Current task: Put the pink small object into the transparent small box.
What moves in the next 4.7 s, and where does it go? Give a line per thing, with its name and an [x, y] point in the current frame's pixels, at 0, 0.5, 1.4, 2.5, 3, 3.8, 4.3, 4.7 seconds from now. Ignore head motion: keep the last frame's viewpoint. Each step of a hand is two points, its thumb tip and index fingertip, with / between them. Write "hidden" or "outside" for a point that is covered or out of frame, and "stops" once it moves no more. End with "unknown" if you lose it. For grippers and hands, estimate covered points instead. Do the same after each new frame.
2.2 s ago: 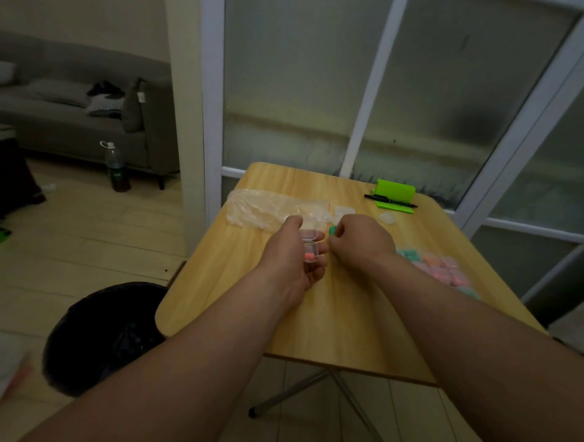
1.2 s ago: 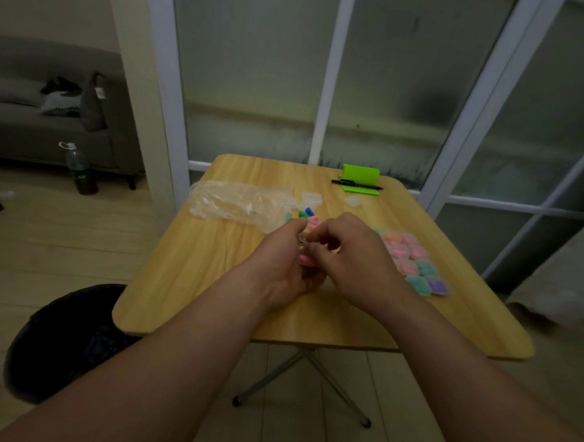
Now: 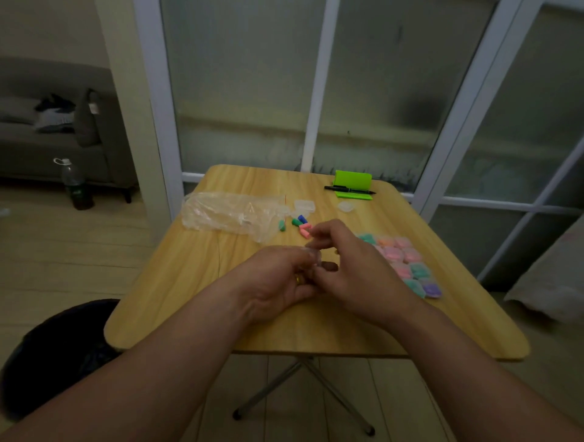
small transparent box: [312, 259] [338, 268] [394, 289] [387, 289] stops
small transparent box: [285, 211] [285, 211] [285, 211] [285, 211] [298, 209] [309, 230] [331, 241] [330, 242]
left hand: [320, 260]/[329, 259] [343, 271]/[354, 269] [327, 239]/[328, 236] [263, 195]/[269, 193] [258, 193]/[266, 191] [315, 223]/[319, 232] [329, 236]/[329, 234] [332, 241]/[325, 231]
right hand: [308, 265]/[312, 234] [332, 278]/[330, 244] [384, 292]/[380, 274] [330, 208]/[325, 198] [305, 220]/[293, 207] [318, 223]/[308, 215] [332, 236]/[325, 230] [329, 238]/[324, 241]

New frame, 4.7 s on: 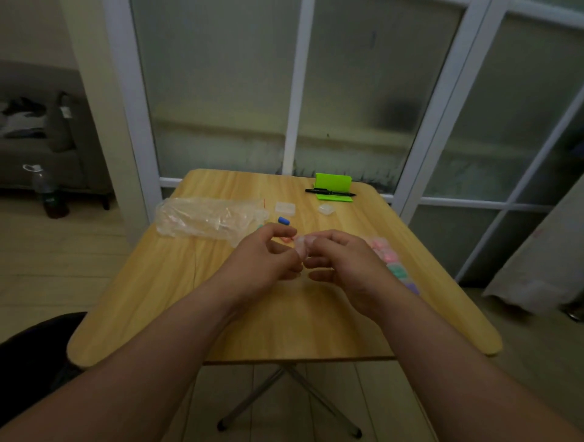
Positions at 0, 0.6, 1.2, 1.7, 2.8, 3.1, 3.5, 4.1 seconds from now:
small transparent box: [304, 246] [300, 241] [292, 240] [294, 243] [282, 279] [264, 261] [251, 254] [263, 252]
pink earplug: [284, 230] [284, 230] [284, 230] [284, 230] [284, 230] [284, 230] [282, 231] [268, 246]
left hand: [308, 244]/[302, 234] [302, 239]/[297, 227] [294, 226]/[305, 246] [297, 235]/[307, 231] [298, 264]/[311, 269] [262, 240]/[287, 253] [251, 240]/[274, 245] [250, 231]/[286, 241]
right hand: [306, 241]/[301, 245] [307, 234]/[297, 237] [295, 244]/[292, 229] [301, 238]/[296, 248] [293, 247]/[282, 258] [303, 226]/[299, 230] [284, 230]/[290, 234] [270, 247]/[273, 245]

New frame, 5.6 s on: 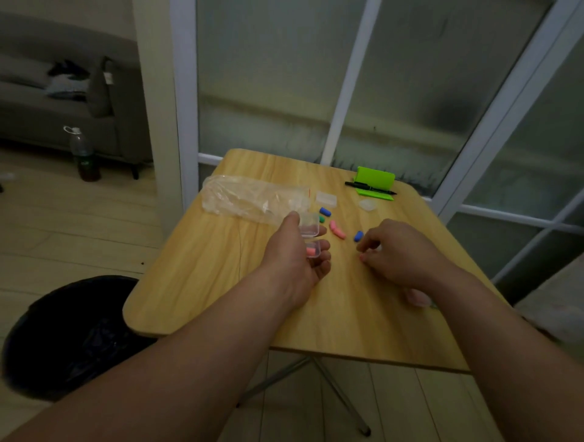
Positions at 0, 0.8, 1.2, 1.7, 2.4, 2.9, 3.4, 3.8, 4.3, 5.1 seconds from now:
small transparent box: [310, 238] [321, 241] [323, 239] [323, 237] [325, 242] [350, 253] [391, 278] [404, 282] [401, 288] [396, 291]
pink earplug: [310, 251] [324, 252] [325, 252] [325, 251] [325, 255] hidden hidden hidden hidden hidden
pink earplug: hidden hidden [341, 241] [323, 242] [324, 248] hidden hidden hidden hidden hidden
left hand: [298, 216]/[329, 231] [310, 218]/[341, 230] [312, 218]/[348, 234] [311, 216]/[339, 228] [311, 210]/[349, 235] [354, 248]/[363, 247] [392, 280]/[399, 272] [403, 274]/[406, 268] [347, 237]/[356, 240] [323, 210]/[330, 210]
right hand: [359, 253]/[356, 248] [325, 228]/[325, 232] [327, 234]/[323, 234] [337, 238]/[334, 237] [346, 222]/[333, 221] [343, 259]/[355, 233] [396, 286]/[394, 263] [394, 285]/[391, 268] [395, 288]/[393, 270] [401, 263]/[399, 258]

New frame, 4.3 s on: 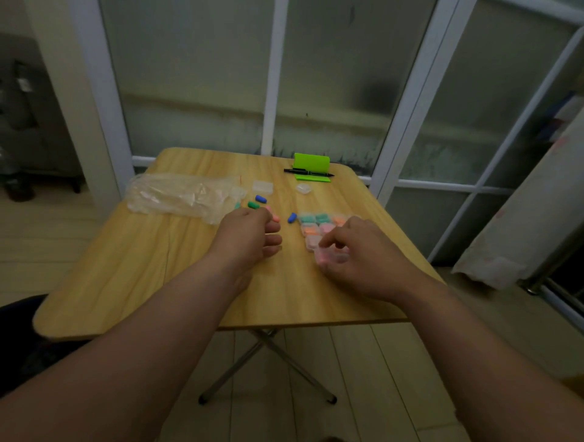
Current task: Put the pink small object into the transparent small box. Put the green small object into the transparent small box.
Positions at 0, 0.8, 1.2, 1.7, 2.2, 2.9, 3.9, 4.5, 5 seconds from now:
small transparent box: [304, 189] [304, 189] [304, 189] [298, 187] [282, 202] [266, 240] [269, 247] [257, 241] [251, 256]
left hand: [269, 218]/[276, 219] [243, 195]/[249, 194] [210, 150]/[232, 163] [212, 139]/[236, 150] [258, 210]/[267, 220] [273, 242]/[276, 226] [271, 249]/[276, 238] [251, 245]/[255, 233] [262, 244]/[278, 249]
right hand: [318, 259]/[318, 243] [322, 236]/[323, 231] [313, 194]/[315, 195] [295, 192]/[291, 191] [274, 204]/[279, 190] [267, 237]/[268, 232] [267, 236]/[274, 242] [262, 231]/[262, 233] [259, 230]/[255, 234]

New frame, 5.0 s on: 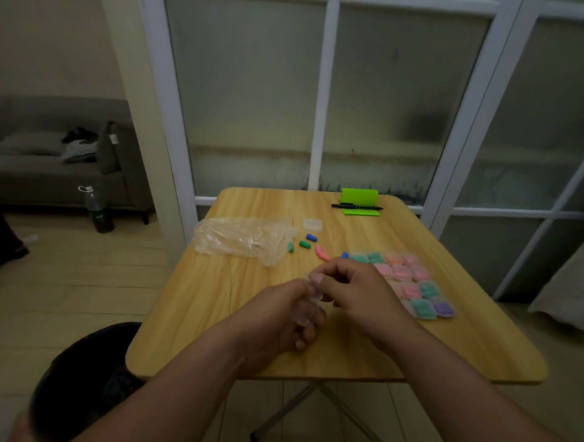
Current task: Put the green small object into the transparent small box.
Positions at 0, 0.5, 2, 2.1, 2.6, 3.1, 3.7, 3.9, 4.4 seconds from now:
small transparent box: [308, 303] [281, 276] [297, 281] [294, 286] [278, 278] [277, 277] [297, 283] [306, 287] [302, 288]
dark green earplug: [305, 244] [305, 244] [294, 298] [292, 298] [279, 291] [278, 291] [299, 297] [307, 301] [303, 302]
light green earplug: [290, 247] [290, 247] [290, 247] [290, 247] [290, 247] [290, 247] [317, 263] [309, 281] [300, 294]
left hand: [319, 292]/[334, 296] [272, 249]/[300, 264] [285, 260]/[309, 272] [283, 260]/[307, 272] [269, 257]/[296, 269] [267, 256]/[293, 266] [286, 259]/[315, 274] [298, 263]/[318, 274] [295, 265]/[319, 276]
right hand: [315, 276]/[311, 280] [315, 240]/[313, 239] [296, 294]/[294, 288] [299, 289]/[296, 283] [307, 246]/[301, 240] [295, 246]/[296, 247] [325, 262]/[319, 257] [318, 282]/[313, 277] [308, 290]/[299, 281]

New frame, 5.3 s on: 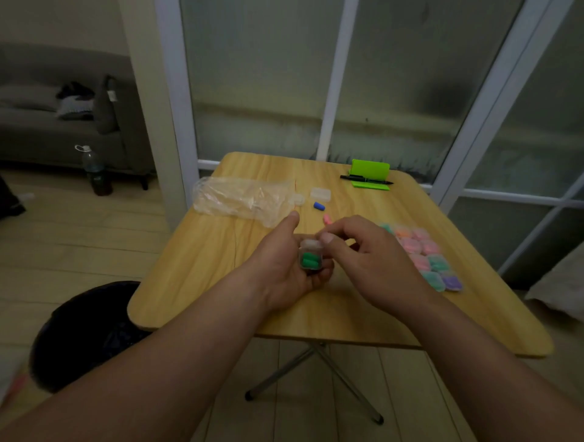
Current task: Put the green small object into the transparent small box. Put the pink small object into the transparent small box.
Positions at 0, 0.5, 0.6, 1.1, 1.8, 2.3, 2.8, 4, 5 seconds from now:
small transparent box: [310, 255] [319, 257] [320, 259] [338, 267] [427, 252] [358, 267] stops
small transparent box: [298, 200] [298, 200] [298, 200] [298, 200] [298, 200] [298, 200] [298, 200] [314, 176] [334, 250]
left hand: [298, 215]/[333, 243] [325, 250]/[335, 250] [328, 254]/[338, 252] [347, 263]/[358, 258] [322, 236]/[325, 241] [323, 239]/[327, 242] [305, 225]/[310, 228] [276, 181]/[289, 187] [339, 257]/[342, 240]
right hand: [326, 237]/[319, 238] [320, 262]/[328, 243] [322, 266]/[327, 238] [339, 274]/[336, 242] [417, 260]/[417, 236] [350, 274]/[347, 247] [357, 248]/[359, 227] [312, 183]/[307, 176] [335, 234]/[337, 239]

